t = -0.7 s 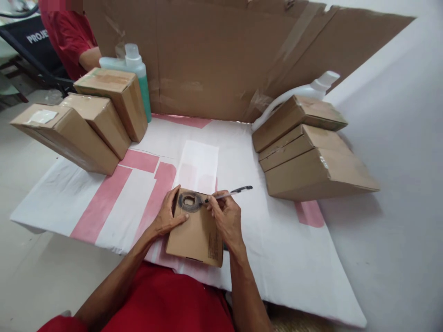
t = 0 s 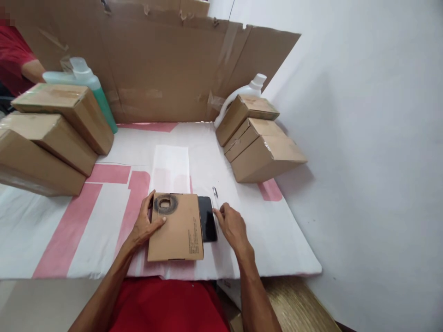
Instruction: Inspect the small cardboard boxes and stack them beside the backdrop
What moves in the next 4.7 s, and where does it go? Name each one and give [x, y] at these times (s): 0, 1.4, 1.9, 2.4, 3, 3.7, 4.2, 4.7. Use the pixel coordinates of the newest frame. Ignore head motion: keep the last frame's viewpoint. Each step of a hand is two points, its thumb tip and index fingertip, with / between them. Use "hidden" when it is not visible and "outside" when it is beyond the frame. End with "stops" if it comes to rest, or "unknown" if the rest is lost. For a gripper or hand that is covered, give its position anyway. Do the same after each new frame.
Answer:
flat cardboard box with small black print: [176, 227] hidden hidden [161, 234] [176, 226] [169, 242] [192, 214] [285, 180]
black smartphone: [207, 219] [154, 224] [156, 225] [183, 218] [207, 208] stops
right hand: [213, 211]/[216, 215] [165, 208]/[141, 225] [167, 212]/[144, 222] [201, 208]/[171, 217] [208, 204]/[207, 204] [206, 275]/[203, 226] [239, 218]/[221, 205] [335, 181]/[302, 183]

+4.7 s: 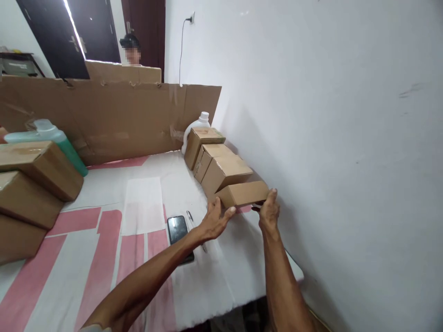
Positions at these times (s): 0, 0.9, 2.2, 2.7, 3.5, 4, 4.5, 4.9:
flat cardboard box with small black print: [242, 195] [232, 195] stops
pen with black grip: [195, 227] [195, 227] [195, 227] [195, 227] [195, 227] [195, 227] [194, 229] [156, 225]
long cardboard box with white label: [17, 240] [17, 240] [142, 219] [142, 274] [167, 300] [152, 306] [157, 310] [160, 315]
left hand: [233, 210]/[221, 199] outside [116, 240]/[119, 214] [103, 220]/[106, 209] [129, 240]/[136, 222] [135, 232]/[140, 227] [145, 250]/[142, 224] [145, 250]/[142, 224]
right hand: [273, 189]/[257, 194] [93, 257]/[93, 258] [157, 229]/[150, 214] [157, 205]/[140, 217] [137, 236]/[144, 216] [147, 226]/[148, 223] [192, 232]/[197, 237] [144, 228]/[145, 230]

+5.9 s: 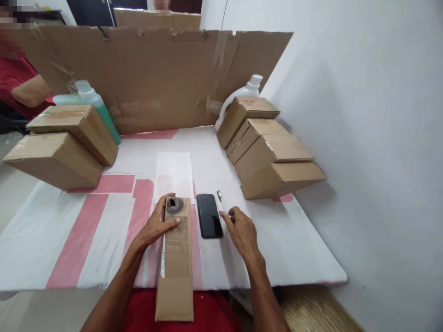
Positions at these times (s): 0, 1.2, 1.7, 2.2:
black smartphone: [209, 216] [173, 224] [173, 222] [197, 218]
long cardboard box with white label: [176, 258] hidden hidden [175, 249]
right hand: [219, 213]/[224, 218] [188, 207]/[158, 221] [185, 210]/[162, 215] [209, 206]/[183, 210]

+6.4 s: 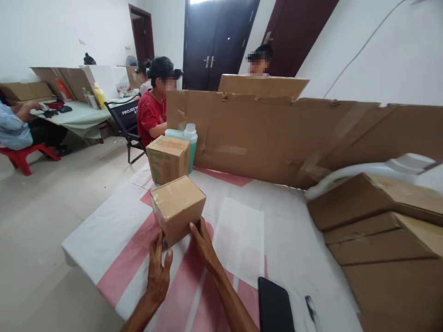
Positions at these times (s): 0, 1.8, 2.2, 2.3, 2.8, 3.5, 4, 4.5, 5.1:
pen with black grip: [314, 315] [314, 315] [314, 315] [314, 315] [314, 315] [319, 326] outside [314, 321] [307, 319]
plain small cardboard box: [178, 209] [219, 237] [200, 240] [206, 258] outside outside outside outside outside
left hand: [167, 249]/[162, 231] [199, 237]/[200, 216] [181, 234]/[181, 228] [188, 253]/[187, 244] [221, 285]/[214, 259] [260, 284]/[249, 286] outside/[249, 268] outside/[246, 268] [261, 325]/[249, 269]
right hand: [191, 222]/[191, 209] [271, 263]/[233, 239] [227, 261]/[213, 265] [235, 275]/[219, 283] [289, 316]/[276, 301] outside outside [281, 299]/[276, 298] outside

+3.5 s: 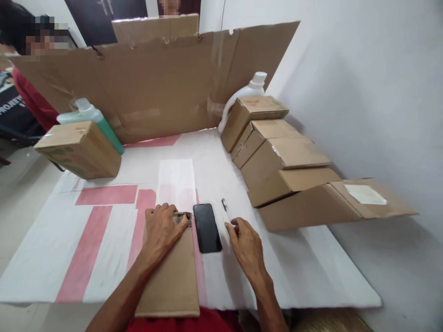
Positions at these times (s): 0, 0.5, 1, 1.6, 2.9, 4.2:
pen with black grip: [228, 214] [244, 212] [212, 215] [222, 215] [221, 220] [221, 220]
black smartphone: [207, 228] [207, 228] [207, 228] [207, 228] [192, 237] [196, 239]
left hand: [182, 214]/[178, 220] [187, 241]/[173, 208] [188, 241]/[173, 210] [185, 238]/[173, 209] [175, 232]/[172, 212] [176, 232]/[172, 211]
right hand: [226, 224]/[226, 225] [223, 218]/[225, 222] [189, 216]/[189, 217] [224, 221]/[227, 227] [208, 222]/[179, 231] [210, 226]/[185, 230]

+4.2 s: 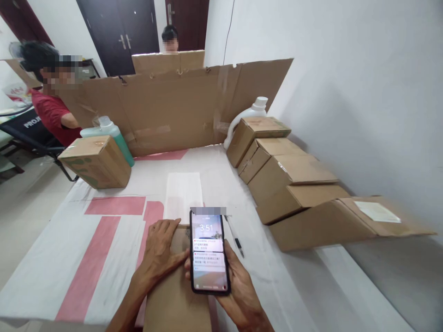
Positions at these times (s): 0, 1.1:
black smartphone: [209, 251] [213, 242]
plain small cardboard box: [177, 290] [179, 281]
left hand: [185, 246]/[181, 223] [150, 270]/[150, 255]
right hand: [222, 238]/[197, 242] [213, 271]/[210, 250]

